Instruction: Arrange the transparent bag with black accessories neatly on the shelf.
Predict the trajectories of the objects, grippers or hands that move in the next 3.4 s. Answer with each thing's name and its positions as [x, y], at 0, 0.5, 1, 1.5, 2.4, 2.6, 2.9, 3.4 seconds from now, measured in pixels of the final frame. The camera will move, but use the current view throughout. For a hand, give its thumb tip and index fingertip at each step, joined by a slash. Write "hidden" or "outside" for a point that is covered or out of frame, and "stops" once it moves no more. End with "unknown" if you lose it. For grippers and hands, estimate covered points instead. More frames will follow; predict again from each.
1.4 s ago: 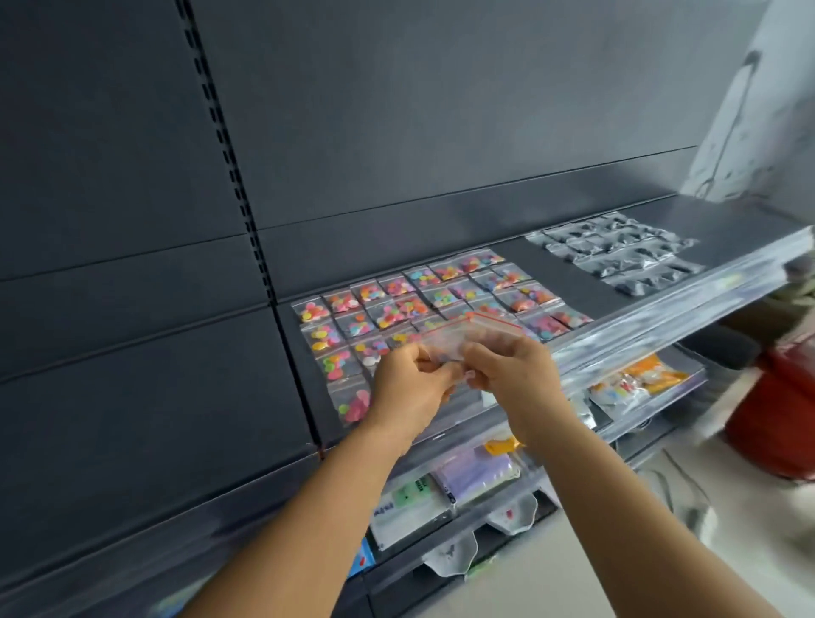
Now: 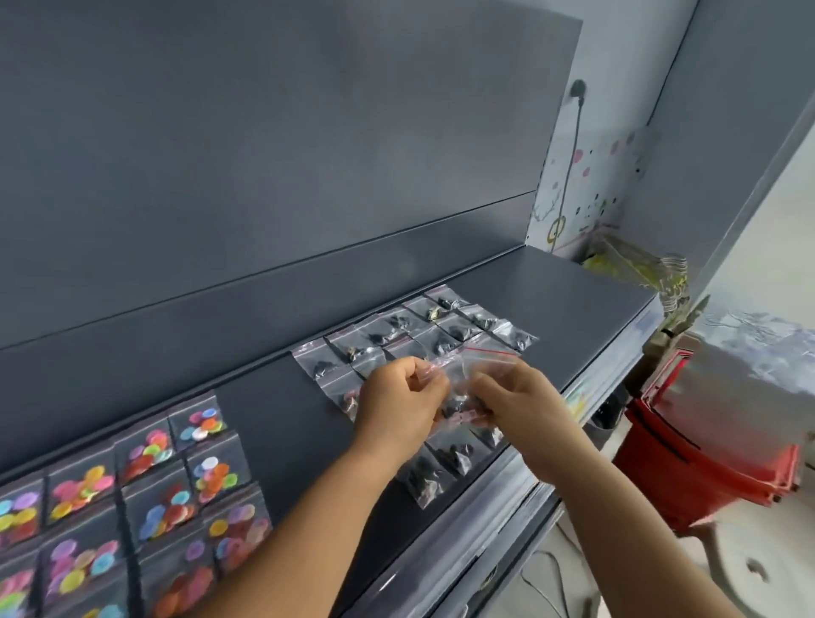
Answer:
clear bag with black accessories: [484, 378] [546, 332] [548, 360] [559, 363] stops
clear bag with black and pink zipper pulls: [452, 392] [530, 358] [530, 376] [539, 382] stops
left hand: [443, 376]/[443, 383] [521, 338]/[525, 340] [525, 356]/[514, 342] [545, 364]/[536, 365] [516, 352]/[506, 347] [520, 347]/[506, 345] [520, 348]/[507, 348] [520, 349]/[498, 336]
right hand: [467, 376]/[457, 383] [542, 325]/[543, 339] [539, 352]/[544, 347] [552, 363]/[542, 363] [517, 333]/[504, 337] [499, 325]/[480, 314] [495, 324]/[480, 324] [494, 330]/[476, 312]

